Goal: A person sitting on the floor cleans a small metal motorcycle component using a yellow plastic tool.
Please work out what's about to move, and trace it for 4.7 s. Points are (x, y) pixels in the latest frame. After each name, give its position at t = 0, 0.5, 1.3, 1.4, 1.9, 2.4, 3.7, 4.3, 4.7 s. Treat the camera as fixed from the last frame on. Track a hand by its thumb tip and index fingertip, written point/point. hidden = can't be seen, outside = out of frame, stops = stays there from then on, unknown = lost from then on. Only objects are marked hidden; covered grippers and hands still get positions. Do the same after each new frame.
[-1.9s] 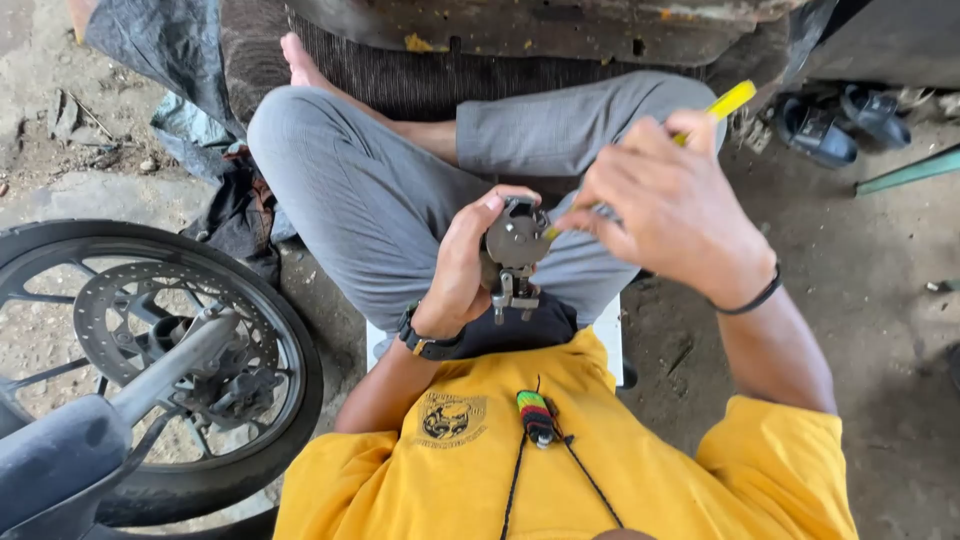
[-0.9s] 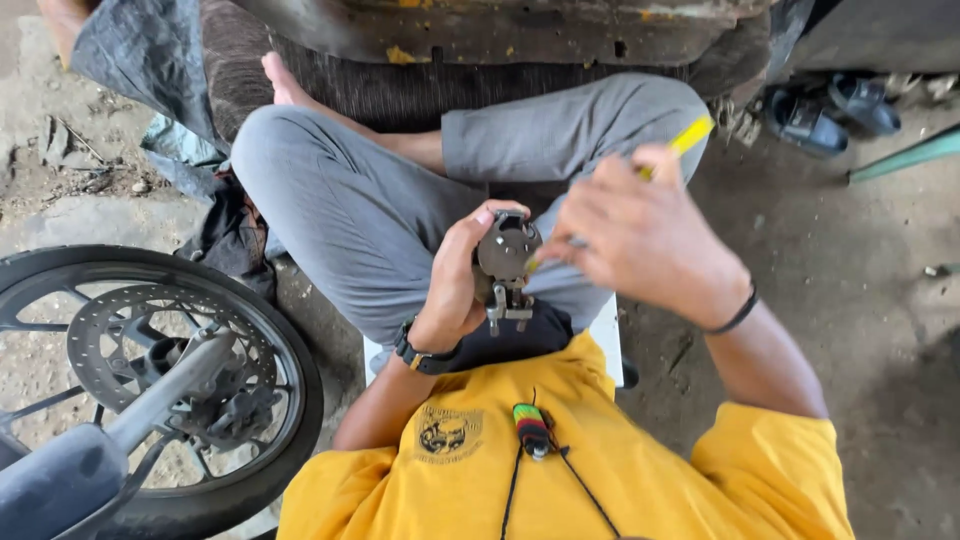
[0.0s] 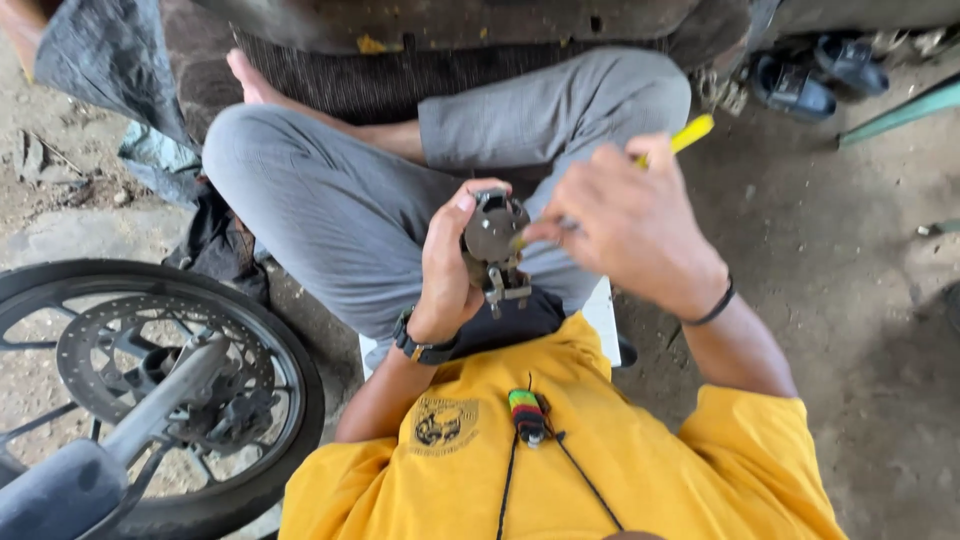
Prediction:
round gray metal motorcycle component: (497, 245) (497, 249) (494, 242) (492, 240) (491, 236) (487, 232) (479, 223) stops
long yellow plastic tool: (612, 185) (616, 200) (615, 199) (617, 201) (601, 225) (559, 239) (535, 221) (531, 220) (542, 239)
left hand: (464, 199)/(507, 191) (467, 207)/(507, 197) (462, 205)/(501, 191) (461, 203)/(501, 189) (458, 201)/(498, 187) (440, 202)/(471, 172) (434, 194)/(465, 164) (429, 194)/(460, 165) (427, 189)/(457, 161)
right hand: (520, 222)/(561, 215) (518, 228)/(564, 218) (527, 221)/(563, 224) (520, 221)/(559, 220) (517, 232)/(547, 230) (525, 224)/(530, 214) (501, 200)/(519, 203) (494, 204)/(510, 206) (504, 220)/(520, 225)

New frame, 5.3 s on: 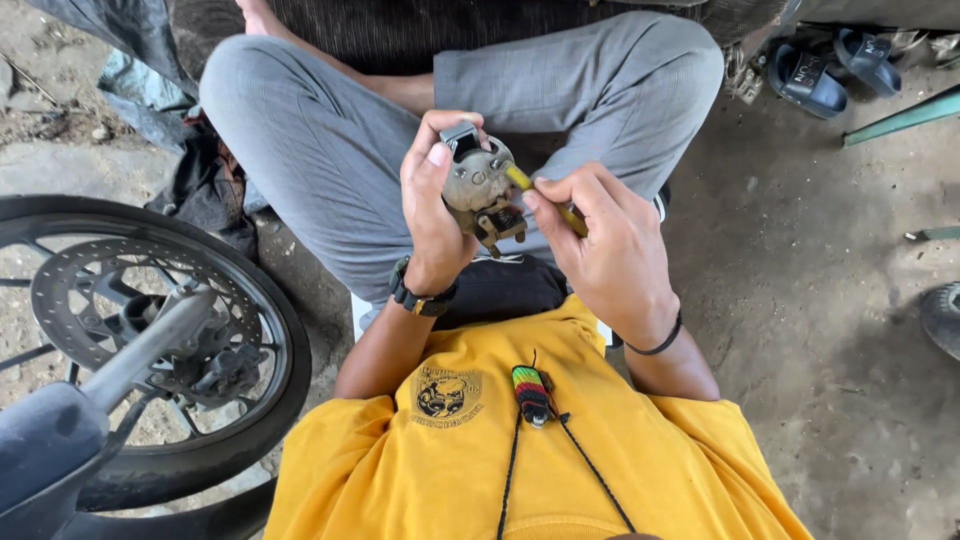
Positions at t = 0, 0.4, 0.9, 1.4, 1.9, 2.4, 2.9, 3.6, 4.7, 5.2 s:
round gray metal motorcycle component: (482, 186) (482, 185) (480, 188) (476, 185) (475, 189) (496, 204) (501, 211) (504, 207) (508, 218) (504, 220)
long yellow plastic tool: (571, 219) (564, 212) (558, 204) (578, 197) (592, 193) (604, 163) (639, 141) (647, 129) (638, 144) (632, 153)
left hand: (437, 143)/(477, 118) (434, 145)/(474, 119) (432, 146)/(476, 123) (431, 137)/(481, 123) (434, 139)/(481, 126) (467, 153)/(512, 146) (477, 152)/(524, 153) (480, 149)/(524, 151) (482, 162)/(528, 161) (481, 166)/(524, 165)
right hand: (530, 193)/(544, 199) (526, 188)/(542, 192) (520, 180)/(536, 187) (519, 198)/(537, 192) (527, 189)/(542, 193) (528, 190)/(544, 201) (545, 180)/(580, 185) (547, 181)/(590, 164) (546, 199)/(585, 180) (535, 206)/(579, 193)

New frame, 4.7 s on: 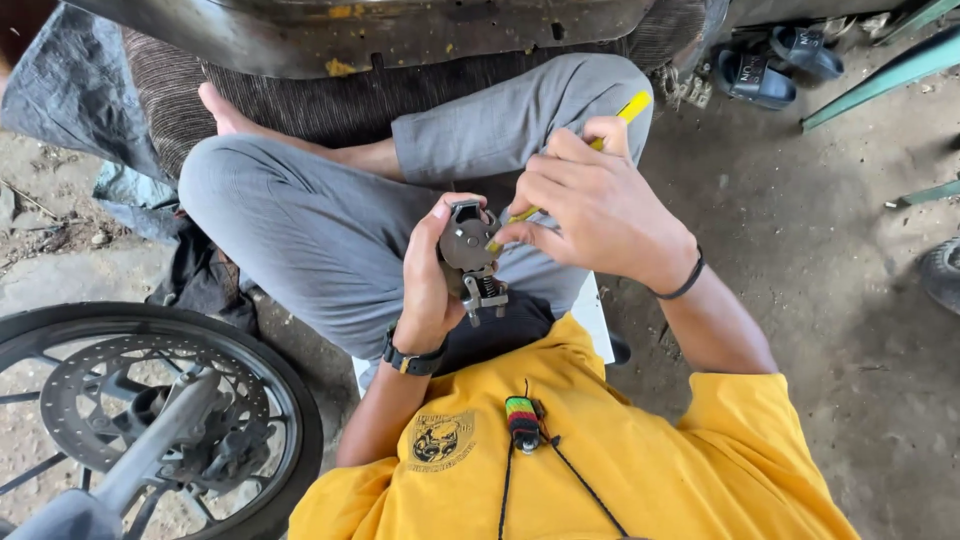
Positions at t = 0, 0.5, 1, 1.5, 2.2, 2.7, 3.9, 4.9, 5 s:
long yellow plastic tool: (569, 172) (565, 181) (561, 194) (560, 182) (579, 170) (582, 159) (581, 165) (581, 188) (586, 185)
right hand: (497, 234)/(528, 211) (488, 242)/(526, 224) (485, 265)/(525, 232) (482, 255)/(526, 222) (496, 236)/(534, 217) (510, 219)/(541, 200) (493, 233)/(532, 208) (494, 226)/(538, 213) (493, 231)/(531, 218)

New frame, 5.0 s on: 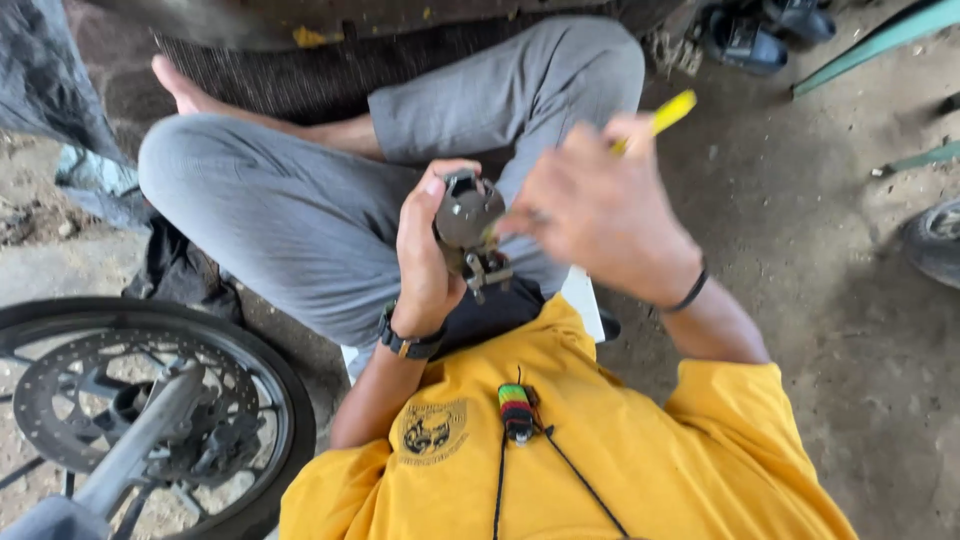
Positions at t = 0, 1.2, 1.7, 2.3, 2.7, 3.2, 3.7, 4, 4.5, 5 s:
long yellow plastic tool: (590, 170) (560, 187) (555, 190) (563, 174) (559, 180) (565, 177) (569, 170) (570, 172) (556, 188) (550, 195)
left hand: (432, 182)/(475, 171) (421, 199)/(444, 180) stops
right hand: (490, 220)/(531, 205) (473, 229)/(512, 213) (464, 232)/(509, 215) (476, 210)/(517, 202) (471, 227)/(512, 206) (478, 226)/(523, 204) (482, 217)/(525, 197) (478, 224)/(523, 203) (468, 234)/(509, 216) (463, 246)/(505, 224)

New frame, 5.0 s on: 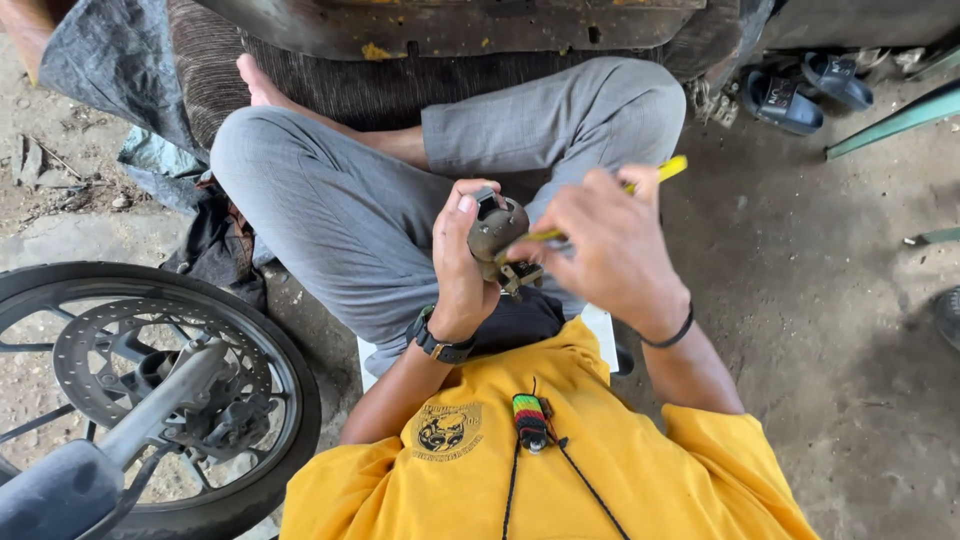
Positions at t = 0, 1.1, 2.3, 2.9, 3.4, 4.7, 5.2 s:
round gray metal motorcycle component: (501, 239) (500, 238) (492, 227) (483, 223) stops
long yellow plastic tool: (590, 212) (612, 185) (556, 245) (538, 238) (531, 232) (541, 232) (543, 232)
left hand: (466, 201)/(495, 190) (470, 199)/(496, 188) (444, 197)/(471, 174) (433, 200)/(454, 176) (429, 200)/(455, 175) (432, 192)/(458, 175) (434, 191)/(462, 174)
right hand: (500, 251)/(543, 235) (521, 211)/(568, 205) (521, 235)/(523, 226) (514, 223)/(511, 216) (506, 216)/(502, 210) stops

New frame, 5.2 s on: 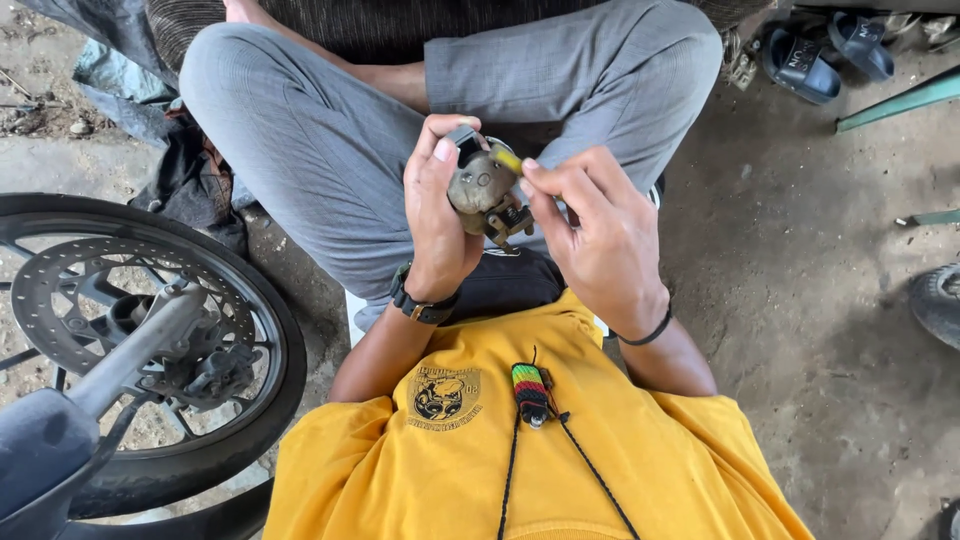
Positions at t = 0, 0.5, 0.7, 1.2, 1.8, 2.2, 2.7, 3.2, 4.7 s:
long yellow plastic tool: (564, 197) (555, 187) (553, 189) (557, 198) (556, 193) (542, 175) (575, 195) (590, 162) (612, 145)
left hand: (438, 140)/(470, 123) (441, 147)/(476, 130) (431, 141)/(466, 124) (427, 133)/(463, 116) (428, 135)/(463, 120) (440, 138)/(472, 119) (437, 136)/(472, 120) (444, 137)/(480, 124) (460, 142)/(492, 130)
right hand: (528, 175)/(522, 169) (521, 166)/(515, 159) (522, 168)/(515, 165) (526, 175)/(520, 173) (520, 172)/(513, 166) (515, 164)/(516, 155) (518, 191)/(516, 190) (511, 177)/(524, 192) (539, 165)/(541, 180)

